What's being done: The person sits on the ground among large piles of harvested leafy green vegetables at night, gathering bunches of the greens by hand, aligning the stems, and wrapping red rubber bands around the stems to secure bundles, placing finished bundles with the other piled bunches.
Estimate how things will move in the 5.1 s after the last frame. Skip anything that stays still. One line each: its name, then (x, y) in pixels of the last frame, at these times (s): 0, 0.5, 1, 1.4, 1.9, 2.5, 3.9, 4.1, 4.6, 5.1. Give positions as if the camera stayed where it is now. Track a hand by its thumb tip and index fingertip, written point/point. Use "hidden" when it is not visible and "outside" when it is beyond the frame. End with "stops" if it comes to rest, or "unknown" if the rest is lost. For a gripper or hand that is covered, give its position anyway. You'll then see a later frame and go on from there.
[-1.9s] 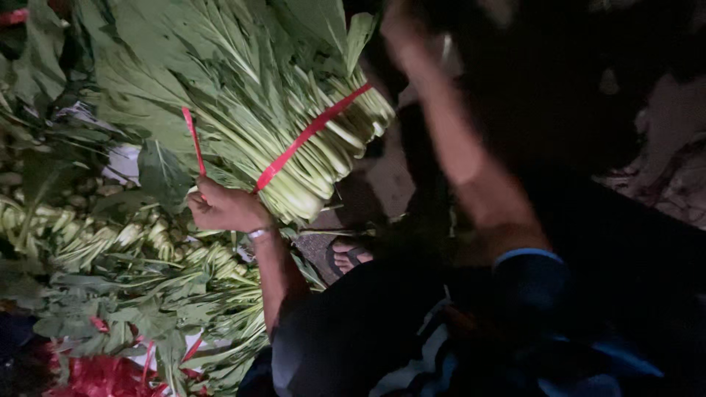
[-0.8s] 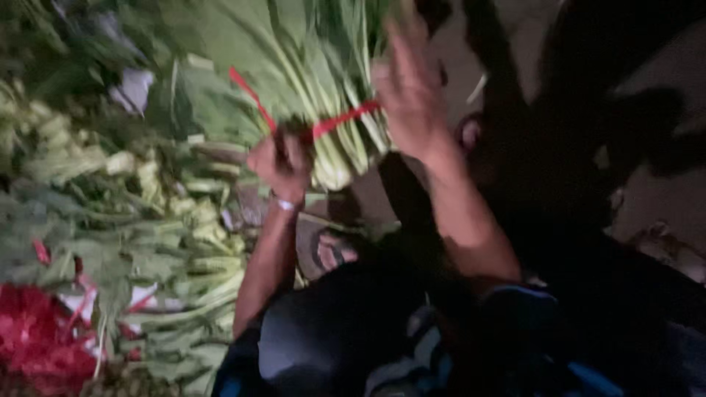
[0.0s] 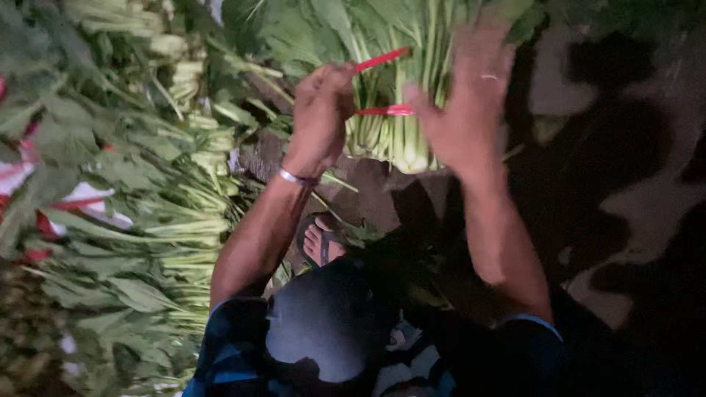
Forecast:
large bunch of leafy greens: (397, 61) (393, 41) (390, 34) (413, 51) (418, 66) (413, 59) (448, 109) (441, 93) (432, 71) (435, 69)
red plastic tie strip: (375, 111) (386, 107) (439, 111) (432, 132) (406, 152) (468, 125) (450, 120) (456, 114) (467, 107) (471, 116)
left hand: (342, 73)/(344, 88) (347, 47)/(354, 65) (409, 54)/(410, 70) (518, 120)/(526, 98) (485, 149)/(488, 127) (508, 79)/(521, 65) (418, 125)/(422, 116) (429, 114)/(430, 106) (440, 112)/(439, 105) (439, 122)/(436, 114)
right hand: (403, 101)/(455, 42) (389, 143)/(401, 73) (385, 115)/(394, 126) (370, 157)/(391, 170) (373, 161)/(376, 160) (579, 74)/(583, 98) (474, 119)/(465, 114) (486, 116)/(478, 115) (485, 127)/(483, 107) (488, 134)/(486, 119)

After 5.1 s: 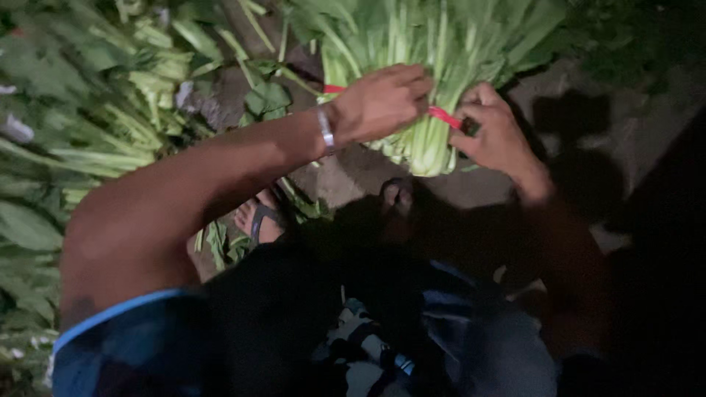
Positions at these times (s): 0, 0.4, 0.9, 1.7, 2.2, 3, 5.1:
large bunch of leafy greens: (419, 55) (417, 69) (423, 50) (401, 39) (414, 13) outside outside
red plastic tie strip: (441, 115) (435, 118) (440, 117) (401, 110) (419, 89) (455, 86) outside
left hand: (410, 112)/(409, 103) (407, 113)/(410, 104) (394, 77)/(405, 83) (325, 63)/(313, 60) outside/(345, 10) outside unknown
right hand: (453, 138)/(455, 122) (458, 135)/(457, 130) (474, 132)/(474, 127) (449, 103)/(438, 97) (442, 79)/(430, 76) (429, 55)/(412, 50) outside

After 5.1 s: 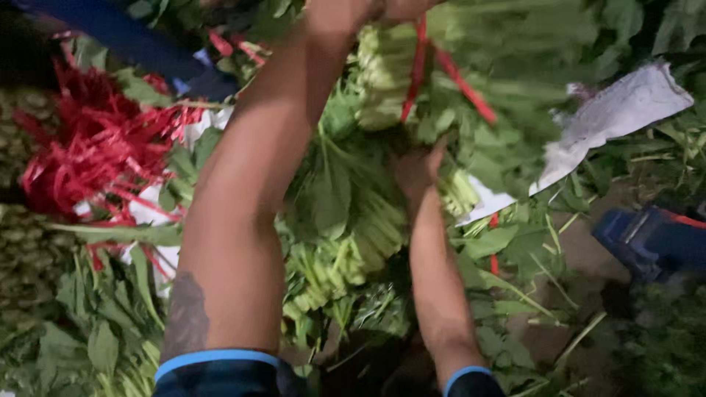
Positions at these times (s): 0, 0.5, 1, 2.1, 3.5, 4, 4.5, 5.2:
large bunch of leafy greens: (474, 66) (409, 119) hidden hidden hidden hidden hidden hidden
red plastic tie strip: (421, 55) (408, 116) hidden hidden hidden hidden hidden hidden
right hand: (463, 106)/(423, 80) (454, 212)/(458, 192) outside/(403, 372) (303, 340)/(312, 318) (297, 388)/(298, 368) outside/(280, 378) (197, 345)/(209, 316) (60, 396)/(44, 372)

